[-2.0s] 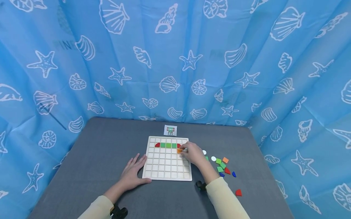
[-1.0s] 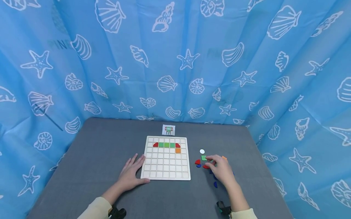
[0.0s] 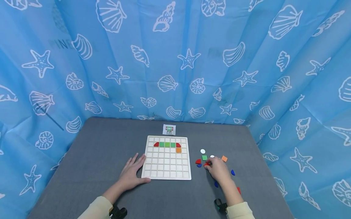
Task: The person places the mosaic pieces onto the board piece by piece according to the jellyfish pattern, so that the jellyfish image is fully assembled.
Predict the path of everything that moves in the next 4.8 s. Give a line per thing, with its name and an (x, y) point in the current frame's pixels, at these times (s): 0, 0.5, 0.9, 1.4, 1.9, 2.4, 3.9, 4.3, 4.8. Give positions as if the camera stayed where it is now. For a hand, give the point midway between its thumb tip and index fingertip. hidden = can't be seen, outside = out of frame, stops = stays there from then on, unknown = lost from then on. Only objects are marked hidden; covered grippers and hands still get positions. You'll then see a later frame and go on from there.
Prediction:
red quarter-circle tile: (207, 164) (199, 158) (188, 153) (179, 153) stops
green square tile: (205, 158) (205, 158) (205, 158) (205, 158) (205, 158) (205, 158) (204, 158) (204, 157) (194, 152)
right hand: (209, 166) (202, 158) (189, 155) (181, 155) (181, 155) (182, 156) (207, 159) (206, 159) (197, 153)

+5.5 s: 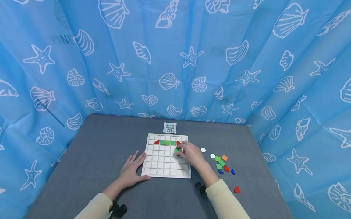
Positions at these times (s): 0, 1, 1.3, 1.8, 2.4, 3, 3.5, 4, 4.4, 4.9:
lime green square tile: (218, 159) (218, 159) (218, 159) (218, 159) (218, 159) (218, 156) (205, 150) (184, 148) (173, 150) (168, 151)
right hand: (180, 152) (179, 152) (183, 155) (199, 158) (220, 160) (220, 157) (207, 151) (187, 150) (176, 150) (170, 153)

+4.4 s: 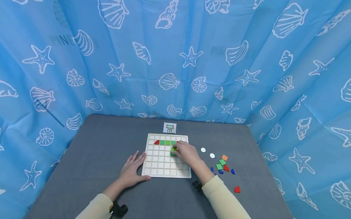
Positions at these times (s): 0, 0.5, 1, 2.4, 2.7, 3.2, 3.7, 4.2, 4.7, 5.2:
lime green square tile: (173, 150) (168, 151) stops
green square tile: (219, 167) (219, 167) (219, 167) hidden (219, 167) (219, 166) (217, 163) (204, 155) (190, 150) (178, 149)
right hand: (176, 150) (170, 153) (169, 154) (219, 166) (222, 169) (224, 168) (221, 165) (207, 155) (192, 152) (181, 151)

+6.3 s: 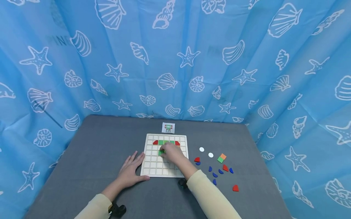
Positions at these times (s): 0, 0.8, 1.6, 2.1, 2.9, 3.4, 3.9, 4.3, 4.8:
red quarter-circle tile: (197, 159) (197, 159) (197, 159) (198, 158) (186, 148) (169, 148) (159, 150) (155, 151) (154, 152)
right hand: (163, 154) (168, 152) (193, 155) (201, 160) (187, 151) (172, 150) (161, 151) (158, 153) (155, 152)

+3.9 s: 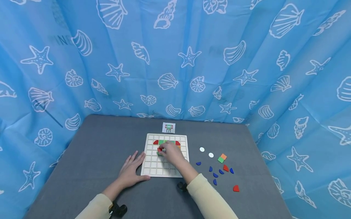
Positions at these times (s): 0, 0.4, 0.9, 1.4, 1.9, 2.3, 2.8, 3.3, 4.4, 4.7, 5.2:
orange square tile: (224, 156) (224, 156) (224, 156) (224, 156) (224, 156) (224, 156) (224, 156) (224, 156) (222, 154) (215, 149) (198, 147)
right hand: (162, 151) (158, 153) (156, 152) (158, 148) (173, 147) (186, 150) (206, 151) (226, 154) (225, 155) (218, 150) (201, 149)

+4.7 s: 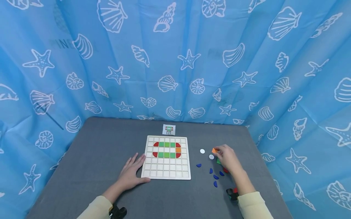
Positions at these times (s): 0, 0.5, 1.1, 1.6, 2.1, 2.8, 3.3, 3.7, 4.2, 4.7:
orange square tile: (214, 151) (198, 149) (176, 149) (161, 154) (156, 149) stops
right hand: (218, 152) (201, 150) (179, 150) (164, 154) (159, 150) (157, 149) (159, 149) (167, 149) (191, 150) (213, 156)

